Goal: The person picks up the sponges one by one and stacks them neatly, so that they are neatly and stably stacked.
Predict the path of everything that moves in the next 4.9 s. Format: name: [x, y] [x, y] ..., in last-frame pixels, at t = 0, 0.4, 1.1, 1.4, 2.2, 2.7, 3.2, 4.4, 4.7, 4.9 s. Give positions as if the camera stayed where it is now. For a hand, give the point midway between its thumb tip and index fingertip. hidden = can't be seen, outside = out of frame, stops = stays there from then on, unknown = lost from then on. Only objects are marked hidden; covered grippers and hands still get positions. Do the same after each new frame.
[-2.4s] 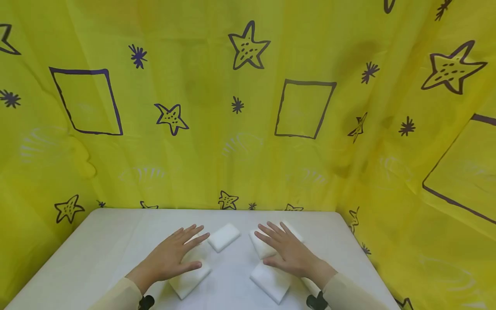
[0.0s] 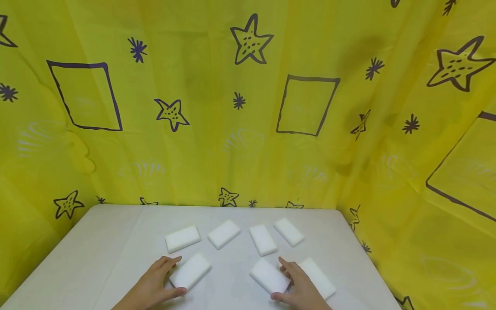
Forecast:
white rectangular sponge: [191, 272] [191, 272] [191, 273] [191, 272] [199, 271] [209, 273] [219, 279] [225, 283] stops
left hand: [187, 277] [189, 278] [191, 280] [191, 280] [199, 276] [208, 277] [217, 282] [223, 286] stops

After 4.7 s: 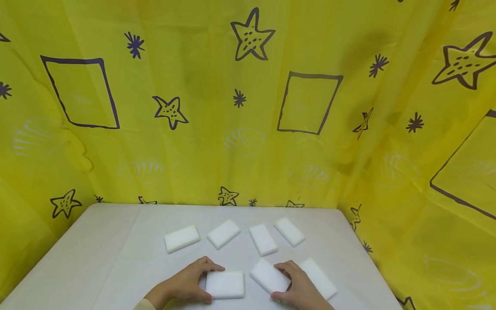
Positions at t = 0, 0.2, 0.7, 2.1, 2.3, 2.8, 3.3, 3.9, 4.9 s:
white rectangular sponge: [225, 284] [225, 284] [225, 285] [224, 285] [223, 286] [223, 289] [224, 293] stops
white rectangular sponge: [270, 278] [270, 278] [268, 275] [245, 270] [242, 271] [237, 272] [233, 276] [229, 279] [227, 281]
right hand: [275, 283] [275, 283] [273, 279] [254, 274] [251, 275] [247, 275] [242, 278] [238, 280] [236, 281]

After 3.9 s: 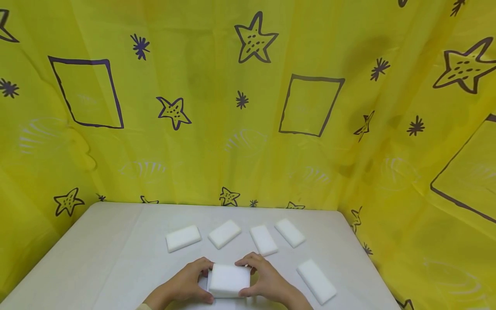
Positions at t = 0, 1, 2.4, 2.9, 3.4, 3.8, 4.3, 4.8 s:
right hand: [239, 280] [236, 281] [236, 281] [236, 281] [236, 280] [236, 281] [244, 263] [268, 235]

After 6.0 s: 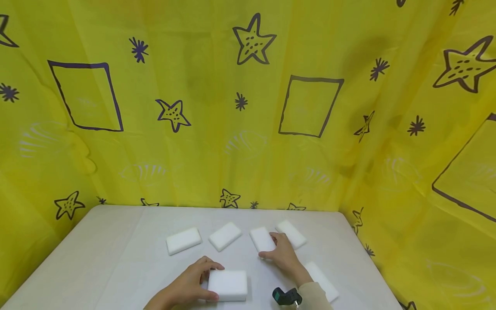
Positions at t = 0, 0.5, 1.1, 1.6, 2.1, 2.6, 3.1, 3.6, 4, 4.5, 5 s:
white rectangular sponge: [263, 241] [262, 241] [262, 241] [262, 242] [264, 243] [263, 243] [261, 245] [258, 246] [256, 248] [253, 250] [250, 253]
right hand: [268, 245] [268, 245] [268, 245] [269, 247] [270, 247] [269, 248] [267, 249] [264, 249] [262, 251] [260, 253] [258, 257]

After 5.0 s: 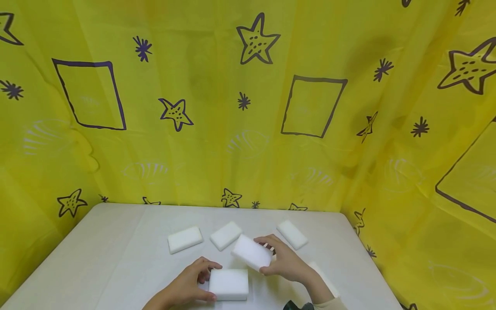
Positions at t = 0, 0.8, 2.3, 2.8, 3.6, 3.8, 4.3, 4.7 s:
white rectangular sponge: [252, 253] [246, 260] [236, 273] [233, 276] stops
right hand: [259, 257] [254, 263] [244, 276] [242, 278] stops

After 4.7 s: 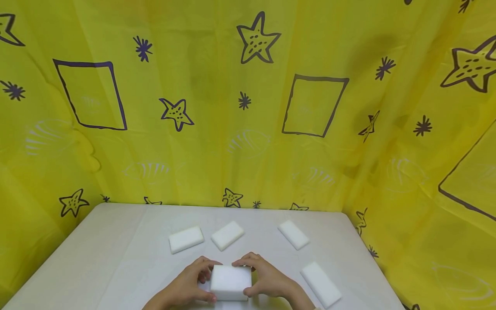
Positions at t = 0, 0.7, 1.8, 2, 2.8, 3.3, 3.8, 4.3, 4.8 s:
right hand: [240, 281] [240, 281] [242, 277] [248, 261] [292, 224] [299, 233] stops

